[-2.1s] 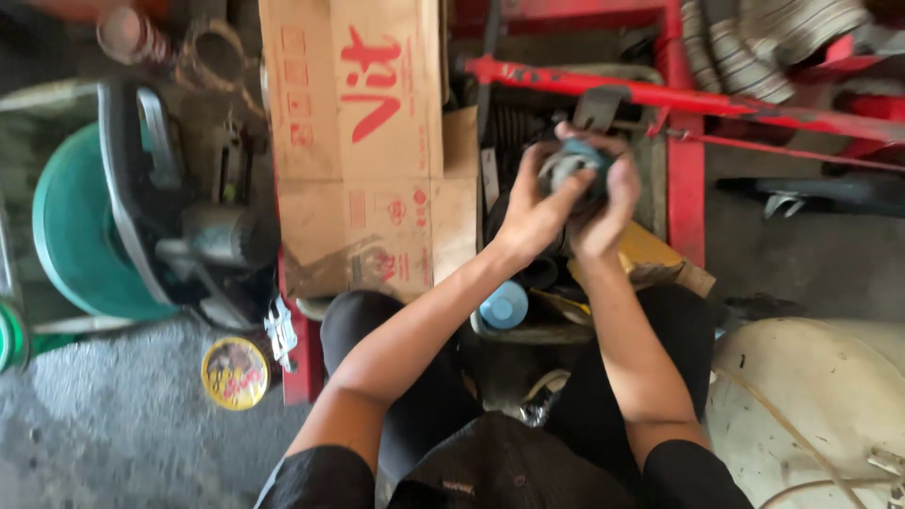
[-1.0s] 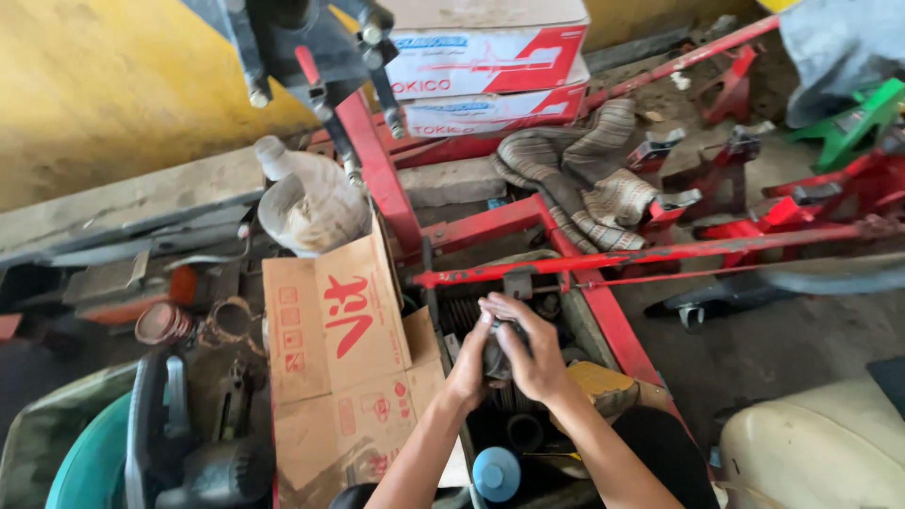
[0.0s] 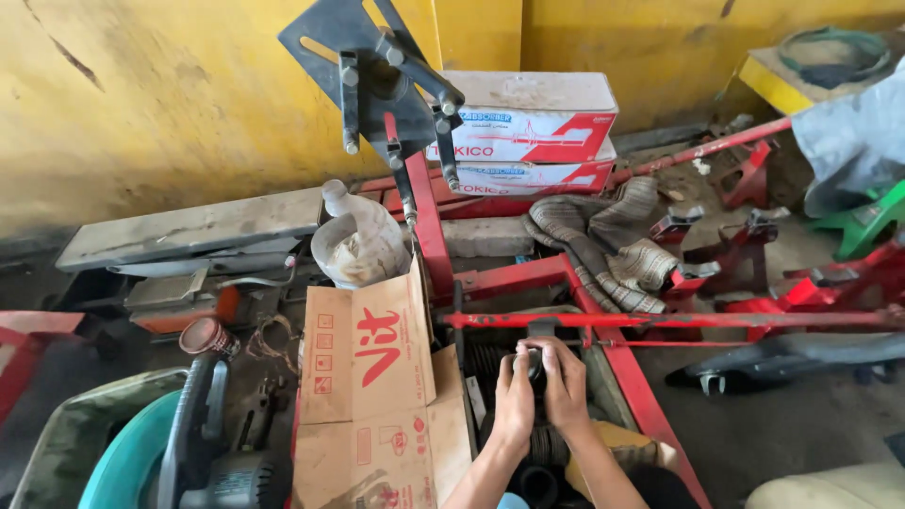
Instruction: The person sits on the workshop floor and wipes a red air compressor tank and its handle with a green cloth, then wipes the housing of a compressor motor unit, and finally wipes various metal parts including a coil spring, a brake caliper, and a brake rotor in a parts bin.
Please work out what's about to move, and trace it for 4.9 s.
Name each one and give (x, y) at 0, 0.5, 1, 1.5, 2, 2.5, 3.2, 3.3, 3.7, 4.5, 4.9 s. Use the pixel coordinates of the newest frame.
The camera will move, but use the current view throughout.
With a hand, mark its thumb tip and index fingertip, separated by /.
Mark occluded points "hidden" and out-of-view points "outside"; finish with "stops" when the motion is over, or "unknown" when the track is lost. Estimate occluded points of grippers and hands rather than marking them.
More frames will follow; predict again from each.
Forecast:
round metal and rubber bushing: (534, 368) (534, 374) (565, 379) (577, 377) (561, 373) (554, 372) (556, 391) (557, 383) (549, 386) (564, 360) (578, 358)
small teal cloth: hidden hidden hidden hidden hidden hidden hidden hidden (546, 413) (575, 390) (581, 384)
left hand: (521, 352)/(533, 351) (525, 360)/(541, 360) (570, 359)/(571, 367) (561, 359)/(571, 364) (549, 355)/(565, 366) (545, 347)/(562, 350) (552, 347)/(567, 353) (549, 344)/(565, 355) (542, 334)/(538, 352) (581, 355)/(568, 337) (587, 368)/(570, 340)
right hand: (548, 347)/(531, 343) (548, 345)/(521, 337) (586, 362)/(568, 354) (597, 349)/(569, 350) (580, 353)/(561, 349) (575, 351)/(560, 338) (590, 356)/(555, 346) (585, 354)/(551, 342) (564, 376)/(546, 371) (602, 349)/(570, 343) (607, 350)/(594, 333)

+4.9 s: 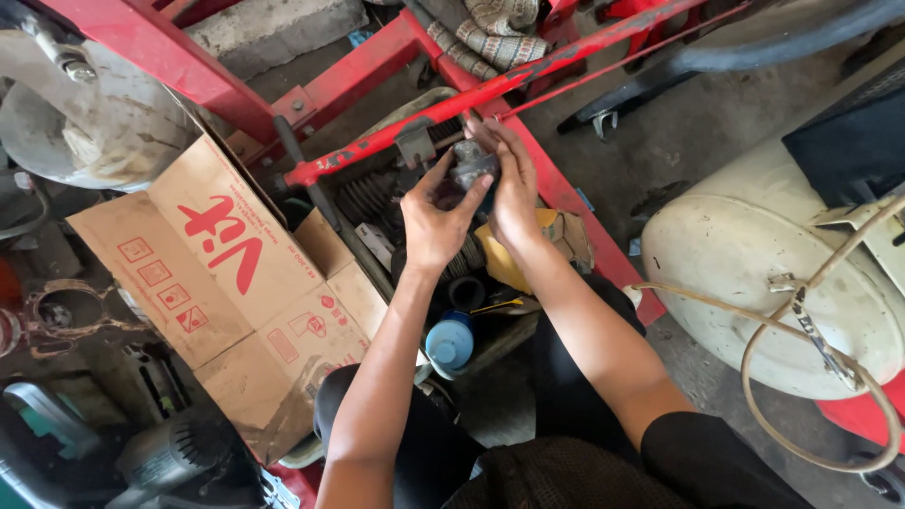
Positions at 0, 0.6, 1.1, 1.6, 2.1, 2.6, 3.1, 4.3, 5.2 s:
round metal and rubber bushing: (472, 168) (464, 202) (452, 206) (459, 208) (457, 205) (433, 194) (433, 199) hidden hidden
small teal cloth: (485, 195) (485, 175) (467, 178) hidden hidden hidden hidden hidden (490, 155)
left hand: (486, 180)/(457, 149) (441, 182)/(467, 178) (425, 182)/(465, 194) (438, 186)/(458, 208) (476, 199)/(457, 185) (454, 187)/(441, 185) (451, 203)/(442, 199) (485, 195)/(447, 187) (484, 186)/(445, 182)
right hand: (503, 142)/(483, 125) (495, 152)/(471, 141) (482, 157)/(480, 159) (469, 168)/(469, 174) (468, 188)/(460, 175) (469, 160)/(482, 170) (483, 189)/(505, 198) (468, 162)/(477, 121) (490, 163)/(505, 136)

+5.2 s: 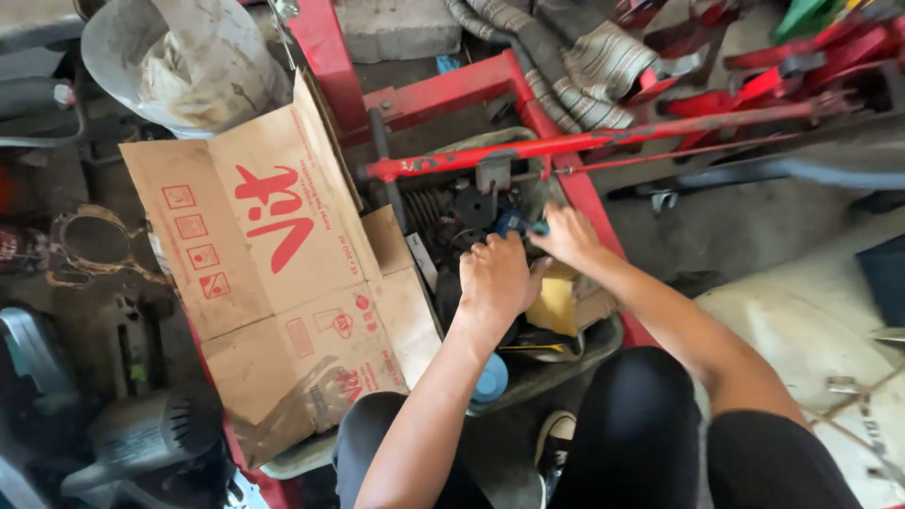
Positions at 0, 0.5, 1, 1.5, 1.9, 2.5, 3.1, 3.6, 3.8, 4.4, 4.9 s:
round metal and rubber bushing: hidden (518, 244) (495, 244) (486, 240) (501, 259) (500, 274) (473, 241) (490, 240) (492, 241) (517, 274) (508, 247)
small teal cloth: (534, 226) (582, 230) (518, 225) (525, 231) (528, 253) (509, 264) (499, 245) (514, 237) (509, 234) (511, 246) (513, 253)
left hand: (547, 263)/(509, 249) (503, 208)/(523, 219) (474, 200)/(508, 216) (459, 196)/(496, 208) (479, 200)/(518, 232) (473, 200)/(535, 240) (424, 206)/(469, 217) (463, 216)/(479, 210) (482, 232)/(483, 210) (529, 279)/(528, 248) (503, 238)/(495, 212)
right hand: (533, 233)/(553, 212) (537, 235)/(549, 215) (538, 250)/(511, 211) (512, 247)/(530, 208) (525, 251)/(510, 232) (518, 254)/(496, 254) (499, 260)/(494, 229) (492, 247)/(496, 219) (508, 246)/(509, 218) (502, 235)/(509, 275) (505, 234)/(508, 264)

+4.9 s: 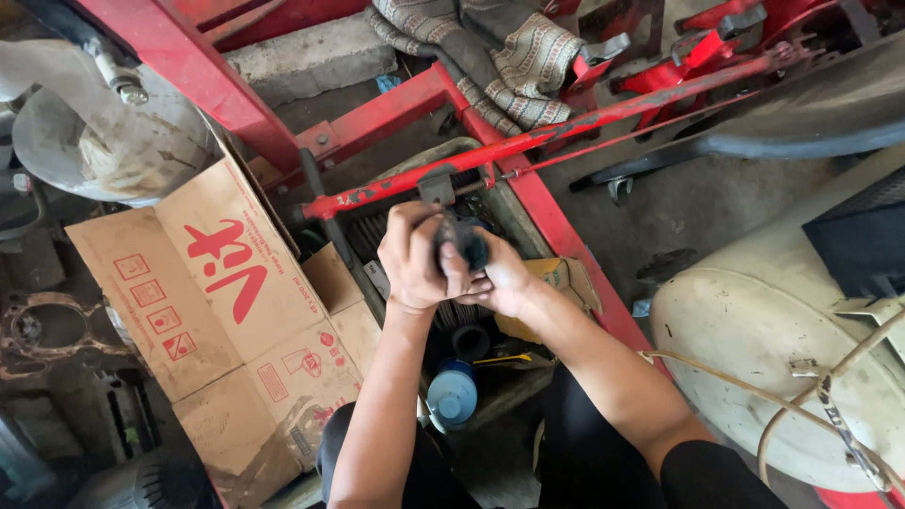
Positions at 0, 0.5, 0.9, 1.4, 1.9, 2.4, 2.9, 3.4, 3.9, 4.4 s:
round metal and rubber bushing: (452, 246) (422, 235) (454, 236) (436, 220) (452, 233) (460, 235) (474, 259) (477, 256) (469, 274) (471, 261)
small teal cloth: (475, 247) (511, 210) (497, 220) (477, 234) (478, 260) (483, 254) (488, 248) (493, 242) (489, 248) hidden
left hand: (446, 238)/(434, 213) (429, 229)/(419, 208) (483, 231)/(461, 217) (405, 209)/(430, 207) (433, 220)/(447, 218) (432, 219)/(447, 214) (451, 202)/(490, 246) (465, 216)/(475, 232) (433, 211)/(480, 236) (457, 209)/(462, 236)
right hand: (465, 229)/(471, 259) (511, 202)/(501, 232) (486, 222)/(466, 231) (478, 234)/(477, 227) (481, 212)/(486, 243) (474, 228)/(462, 201) (500, 208)/(471, 220) (502, 210)/(489, 219) (477, 235)/(461, 220) (468, 220)/(461, 217)

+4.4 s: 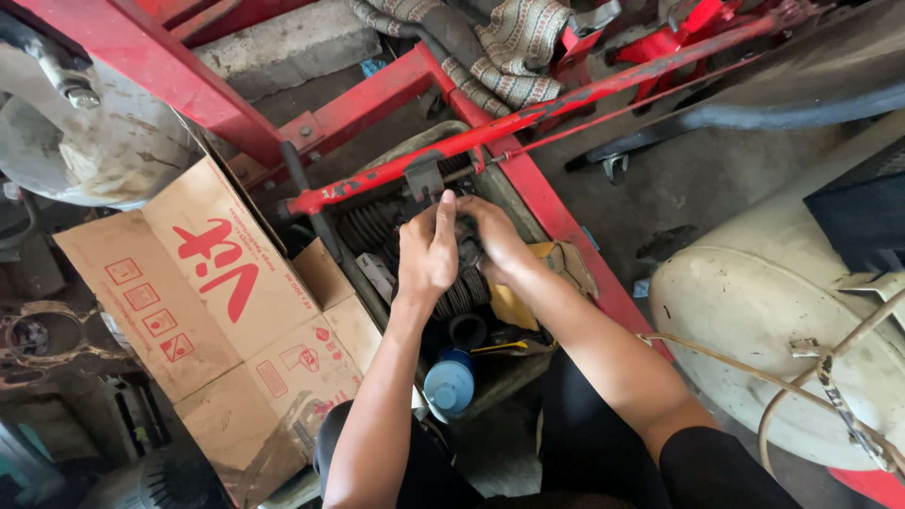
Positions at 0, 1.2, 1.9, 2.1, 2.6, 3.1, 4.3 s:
round metal and rubber bushing: (465, 247) (456, 249) (412, 226) (412, 223) (413, 240) (421, 241) (430, 258)
left hand: (446, 195)/(455, 222) (451, 220)/(469, 226) (406, 213)/(426, 216) (385, 213)/(389, 208) (403, 234)/(392, 237) (417, 253)/(406, 249) (453, 219)/(449, 208)
right hand: (462, 205)/(454, 203) (468, 199)/(456, 181) (439, 235)/(404, 205) (474, 218)/(448, 176) (516, 229)/(539, 182) (504, 218)/(531, 173) (491, 221)/(515, 174)

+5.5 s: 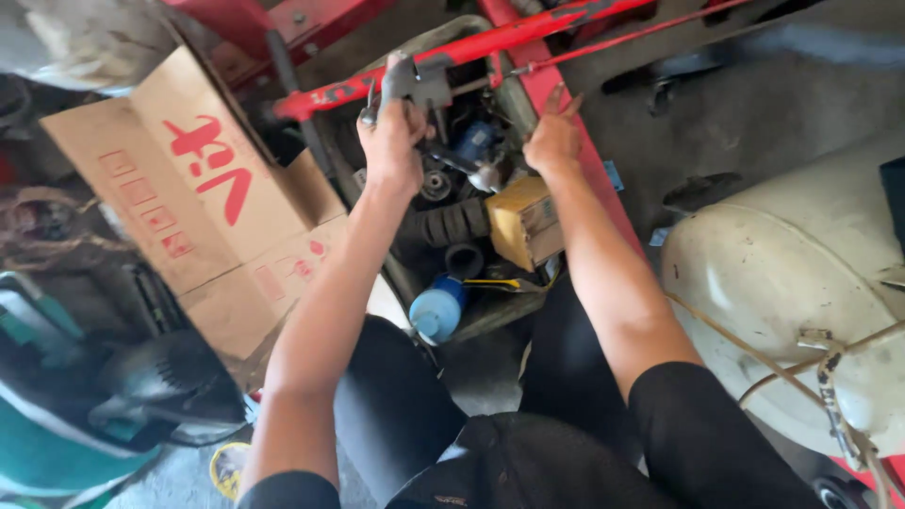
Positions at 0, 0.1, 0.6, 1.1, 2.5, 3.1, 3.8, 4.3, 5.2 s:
small teal cloth: hidden hidden hidden (511, 177) hidden (522, 102) (541, 41) (515, 156) hidden
black tie rod with silver ball joint: (441, 153) (443, 174) (433, 210) (486, 129) (537, 146) (512, 118) (532, 51) (468, 140) (466, 94)
grey metal tie rod end: (393, 88) (378, 103) (357, 164) hidden hidden hidden hidden hidden hidden
left hand: (397, 78)/(404, 117) (387, 111)/(390, 141) (347, 163)/(368, 171) (385, 203)/(372, 175) (522, 193)/(540, 238) (506, 157)/(522, 193) (476, 82)/(484, 143) (394, 71)/(386, 55) (406, 8)/(381, 24)
right hand: (531, 136)/(569, 79) (526, 129)/(557, 81) (427, 202)/(452, 238) (495, 106)/(481, 159) (558, 71)/(533, 124) (549, 20)/(479, 51) outside (479, 111)/(442, 128) (458, 123)/(474, 110)

